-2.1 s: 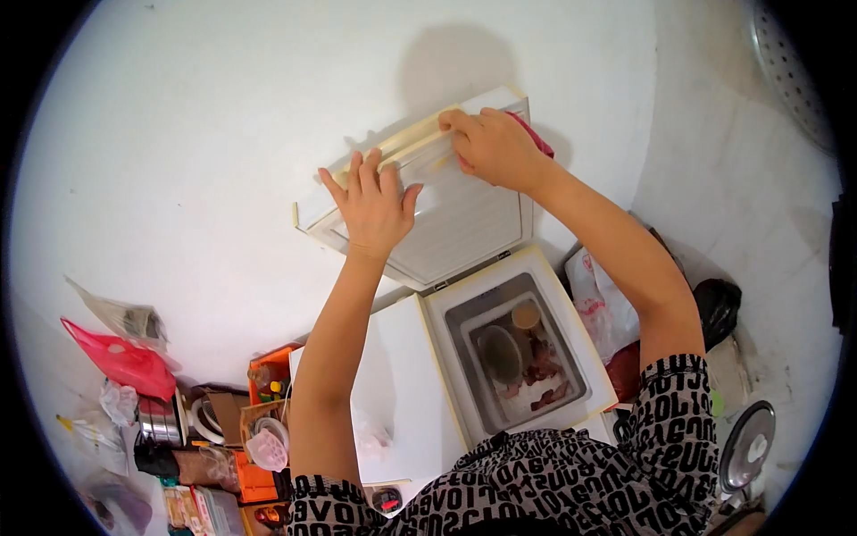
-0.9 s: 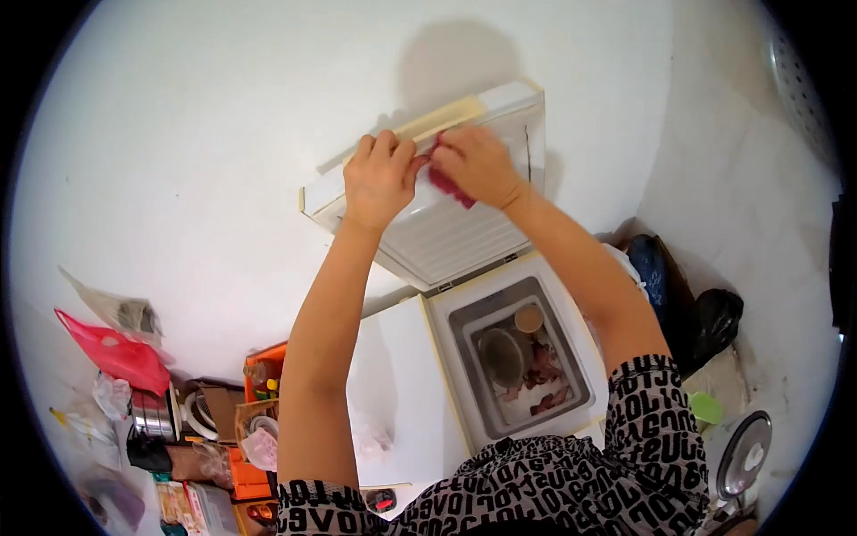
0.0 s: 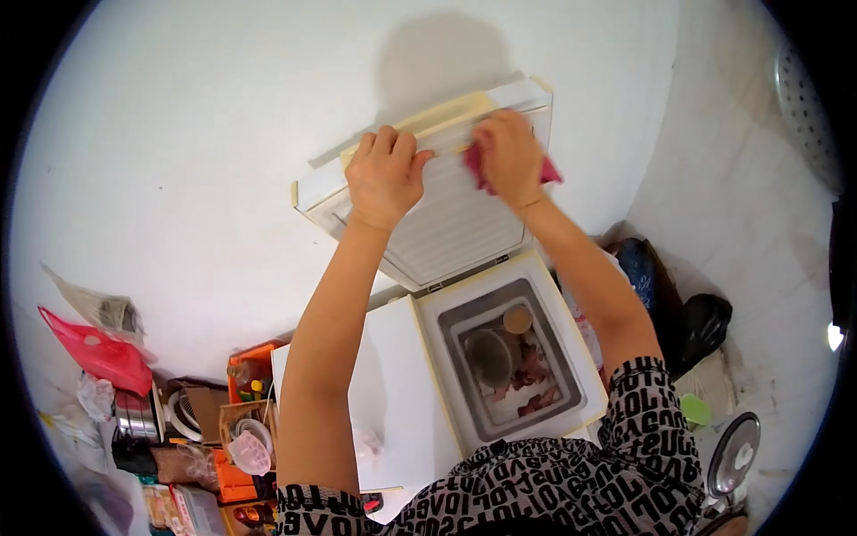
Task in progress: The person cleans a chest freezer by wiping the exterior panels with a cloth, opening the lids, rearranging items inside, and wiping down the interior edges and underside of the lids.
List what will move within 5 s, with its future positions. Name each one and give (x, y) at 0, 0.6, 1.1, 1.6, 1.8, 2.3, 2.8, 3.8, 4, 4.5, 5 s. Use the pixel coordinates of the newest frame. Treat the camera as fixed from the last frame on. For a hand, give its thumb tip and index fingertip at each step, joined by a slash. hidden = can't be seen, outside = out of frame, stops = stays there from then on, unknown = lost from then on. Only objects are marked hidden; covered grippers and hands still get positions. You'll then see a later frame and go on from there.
dark pink cleaning cloth: (506, 165) (497, 160) (397, 199) (371, 207) (411, 198) (458, 178) (486, 176) (442, 180) (457, 172) (441, 185) (459, 196)
white freezer lid with yellowed handle: (442, 201) (434, 204) (430, 202) (433, 196) (431, 197) (433, 199) (424, 204) (406, 212) (400, 214) stops
left hand: (426, 150)/(409, 150) (324, 161)/(326, 163) (321, 164)/(327, 168) (321, 158)/(326, 165) (317, 160)/(325, 170) (319, 158)/(325, 167) (318, 161)/(325, 166) (313, 163)/(322, 178) stops
right hand: (473, 137)/(478, 131) (511, 120)/(519, 120) (392, 188)/(388, 181) (356, 191)/(355, 184) (385, 193)/(385, 189) (434, 160)/(447, 152) (465, 175)/(468, 154) (438, 194)/(403, 195) (457, 183)/(422, 177) (434, 184)/(396, 185) (440, 184)/(410, 183)

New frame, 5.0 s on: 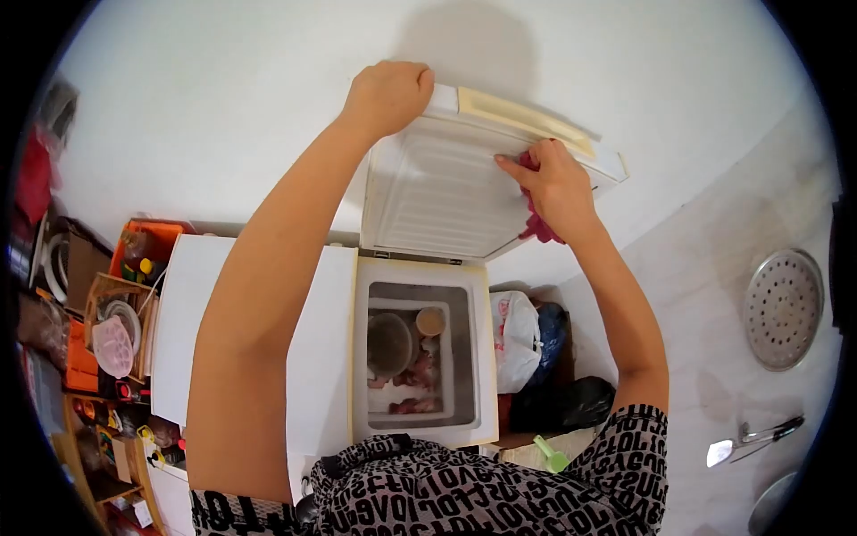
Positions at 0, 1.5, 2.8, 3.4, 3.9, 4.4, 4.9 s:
dark pink cleaning cloth: (536, 201) (508, 199) (391, 230) (405, 177) (390, 246) (430, 263) (477, 283)
white freezer lid with yellowed handle: (465, 181) (484, 181) (475, 162) (466, 149) (460, 145) (490, 166) (483, 182)
left hand: (423, 73)/(412, 93) (429, 70)/(418, 87) (428, 68)/(415, 86) (433, 63)/(421, 77) (437, 63)/(423, 81) (432, 63)/(427, 75) (413, 64)/(401, 75)
right hand: (523, 179)/(501, 159) (480, 171)/(498, 175) (381, 227)/(365, 212) (368, 186)/(368, 162) (381, 248)/(364, 236) (421, 274)/(410, 262) (474, 281)/(477, 267)

